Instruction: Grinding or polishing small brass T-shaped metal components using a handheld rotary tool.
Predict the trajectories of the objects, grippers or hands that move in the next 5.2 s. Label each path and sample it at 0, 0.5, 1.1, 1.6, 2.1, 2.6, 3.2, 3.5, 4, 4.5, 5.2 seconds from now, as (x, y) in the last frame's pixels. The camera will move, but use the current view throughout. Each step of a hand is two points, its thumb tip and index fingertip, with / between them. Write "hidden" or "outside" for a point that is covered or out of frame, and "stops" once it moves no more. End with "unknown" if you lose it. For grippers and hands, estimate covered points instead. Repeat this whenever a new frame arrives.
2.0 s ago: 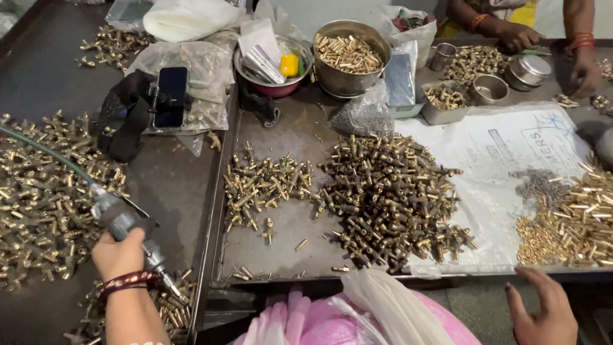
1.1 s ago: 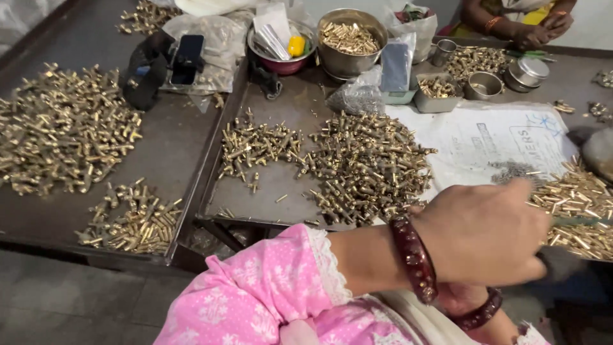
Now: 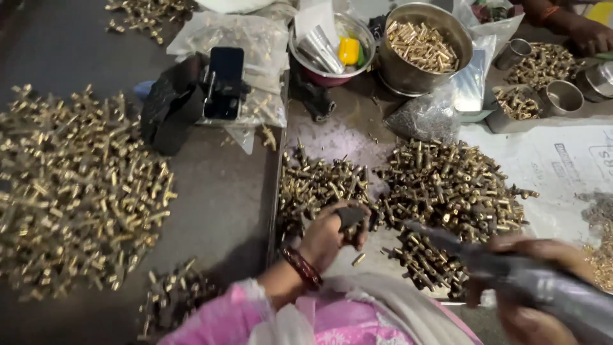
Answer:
grey handheld rotary tool: (532, 283) (497, 295) (533, 318) (538, 334) (516, 310) (481, 301) (471, 313) (460, 303) (486, 283) (487, 275) (457, 291)
brass T-shaped fitting: (352, 230) (355, 235) (370, 269) (385, 268) (374, 256) (272, 234) (179, 215) stops
brass T-shaped fitting: hidden hidden hidden hidden hidden hidden hidden (294, 185) (351, 237) (361, 224) (358, 228)
left hand: (358, 218)/(369, 224) (355, 202)/(372, 226) (369, 227)/(398, 247) (378, 246)/(402, 248) (371, 228)/(389, 241) (266, 210)/(270, 213) (295, 209)/(297, 203) (293, 197)/(299, 179) (357, 209)/(369, 229) (358, 191)/(378, 223) (358, 202)/(375, 222)
right hand: (532, 302)/(535, 245) (444, 309)/(457, 262) (500, 324)/(491, 275) (495, 341)/(491, 285) (460, 313)/(465, 269) (437, 315)/(432, 270) (417, 317)/(416, 277) (415, 308)/(418, 269) (439, 291)/(439, 241) (445, 283)/(447, 236) (410, 292)/(422, 262)

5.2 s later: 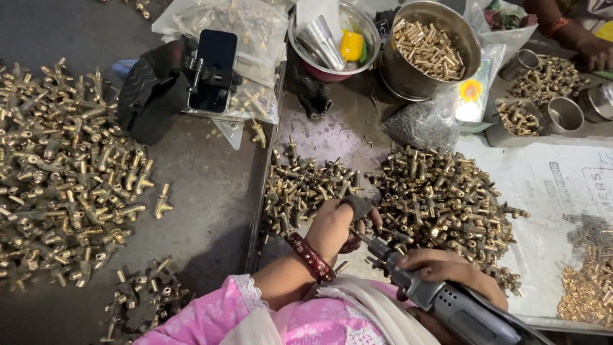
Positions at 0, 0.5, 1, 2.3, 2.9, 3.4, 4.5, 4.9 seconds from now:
grey handheld rotary tool: (460, 307) (474, 311) (442, 297) (490, 312) (485, 311) (457, 313) (453, 321) (469, 290)
brass T-shaped fitting: (354, 227) (358, 233) (157, 139) (157, 139) (157, 139) (157, 139) hidden hidden
brass T-shaped fitting: hidden hidden hidden (356, 231) (360, 240) hidden (175, 166) (175, 166)
brass T-shaped fitting: hidden hidden hidden hidden hidden hidden (315, 200) (327, 229)
left hand: (359, 201)/(374, 223) (357, 214)/(372, 226) (344, 162)/(337, 147) (359, 208)/(375, 218) (364, 216)/(378, 236) (257, 164)/(254, 152) (319, 209)/(319, 186) (313, 218)/(327, 230)
right hand: (408, 302)/(425, 274) (418, 305)/(433, 276) (416, 291)/(411, 266) (445, 317)/(452, 268) (437, 316)/(437, 278) (441, 335)/(411, 278) outside/(411, 288) (419, 301)/(426, 246)

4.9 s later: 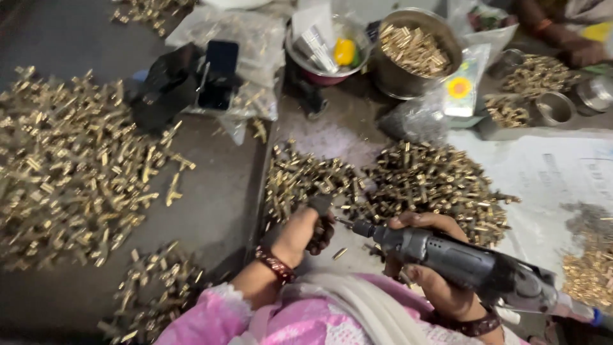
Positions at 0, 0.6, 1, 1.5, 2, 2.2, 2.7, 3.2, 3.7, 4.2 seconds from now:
grey handheld rotary tool: (455, 261) (424, 270) (424, 285) (412, 302) (427, 285) (395, 270) (388, 266) (388, 271) (400, 249) (429, 266)
brass T-shaped fitting: (327, 219) (315, 228) (313, 228) (310, 229) (297, 220) (295, 223) (302, 238) (308, 250) stops
brass T-shaped fitting: hidden hidden hidden hidden hidden hidden hidden hidden (315, 212) (319, 225)
left hand: (314, 211)/(327, 222) (310, 199)/(326, 230) (309, 202)/(326, 223) (314, 203)/(328, 224) (302, 196)/(321, 219) (299, 194)/(317, 212) (326, 238)/(320, 235) (338, 203)/(339, 203) (314, 194)/(318, 203) (314, 203)/(329, 223)
right hand: (408, 274)/(414, 223) (386, 282)/(388, 237) (383, 295)/(388, 252) (396, 294)/(378, 271) (377, 291)/(384, 257) (358, 274)/(355, 245) (365, 276)/(359, 246) (366, 277)/(362, 249) (369, 265)/(367, 236) (388, 281)/(394, 239)

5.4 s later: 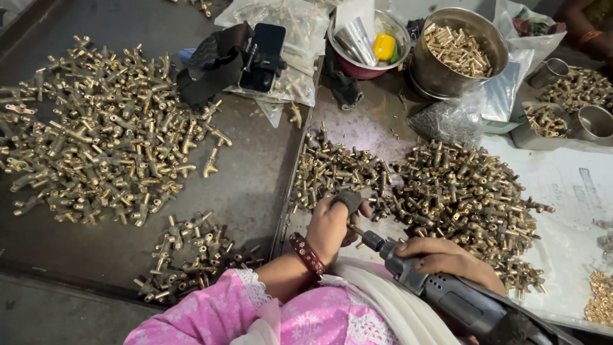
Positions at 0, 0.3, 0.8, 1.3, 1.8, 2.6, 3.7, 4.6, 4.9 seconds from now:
grey handheld rotary tool: (458, 301) (457, 295) (448, 288) (444, 294) (450, 290) (433, 285) (512, 257) (467, 276) (464, 295)
brass T-shaped fitting: (330, 237) (330, 237) (330, 237) (302, 231) (270, 223) hidden hidden hidden hidden
brass T-shaped fitting: (349, 222) (341, 229) (288, 234) (236, 239) stops
left hand: (348, 198)/(364, 213) (340, 196)/(352, 216) (264, 209)/(258, 209) (329, 241)/(334, 237) (265, 229)/(282, 216) (288, 161)/(295, 146) (361, 189)/(365, 201) (366, 179)/(377, 208) (376, 195)/(387, 217)
right hand: (460, 326)/(421, 267) (448, 317)/(420, 263) (419, 296)/(414, 258) (439, 301)/(417, 264) (441, 283)/(420, 259) (430, 309)/(404, 257) (470, 268)/(480, 225) (445, 270)/(437, 250) (464, 289)/(434, 270)

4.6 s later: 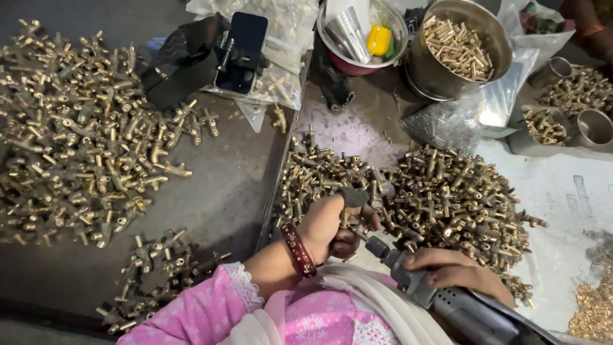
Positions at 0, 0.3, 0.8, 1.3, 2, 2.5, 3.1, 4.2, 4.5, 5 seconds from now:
grey handheld rotary tool: (465, 310) (462, 334) (464, 329) (453, 318) (499, 319) (475, 308) (485, 327) (479, 325) (476, 324) (457, 324)
brass T-shaped fitting: (349, 221) (355, 233) (354, 238) hidden hidden hidden hidden hidden hidden hidden
brass T-shaped fitting: hidden hidden hidden hidden (346, 212) (349, 236) (352, 241) (346, 248) (345, 247) hidden
left hand: (360, 194)/(371, 225) (370, 212)/(381, 236) (365, 216)/(374, 237) (322, 205)/(322, 194) (336, 195)/(346, 192) (354, 209)/(364, 233) (355, 208)/(370, 240) (355, 222)/(370, 243) (352, 221)/(369, 243) (277, 178)/(272, 167)
right hand: (442, 301)/(434, 278) (463, 328)/(430, 302) (458, 324)/(430, 303) outside/(417, 285) (441, 313)/(460, 278) (423, 307)/(435, 266) (433, 330)/(449, 287) (429, 328)/(437, 284) (426, 324)/(433, 283) (417, 321)/(422, 284)

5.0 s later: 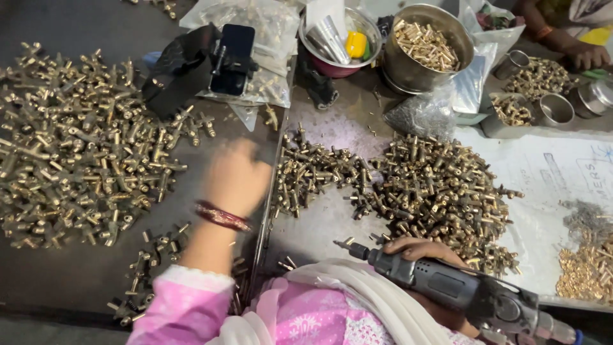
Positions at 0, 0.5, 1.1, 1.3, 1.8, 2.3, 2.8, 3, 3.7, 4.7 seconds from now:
grey handheld rotary tool: (443, 283) (447, 289) (450, 266) (453, 266) (452, 281) (450, 274) (457, 285) (455, 291) (446, 289) (458, 280)
brass T-shaped fitting: hidden hidden (326, 166) (334, 215) (340, 226) (336, 217) (339, 223) (341, 226) hidden hidden
left hand: (266, 167)/(261, 158) (328, 187)/(326, 186) (319, 165)/(333, 157) (338, 194)/(344, 194) (340, 196)/(351, 214) (336, 186)/(351, 216) (341, 196)/(358, 215) (347, 202)/(362, 220) (267, 149)/(260, 133) (349, 202)/(358, 217)
right hand: (407, 286)/(408, 251) (431, 285)/(415, 232) (421, 291)/(428, 253) (408, 277)/(416, 241) (407, 287)/(415, 250) (404, 279)/(414, 240) (410, 290)/(421, 250) (414, 295)/(420, 259) (420, 312)/(408, 258) (410, 282)/(423, 245)

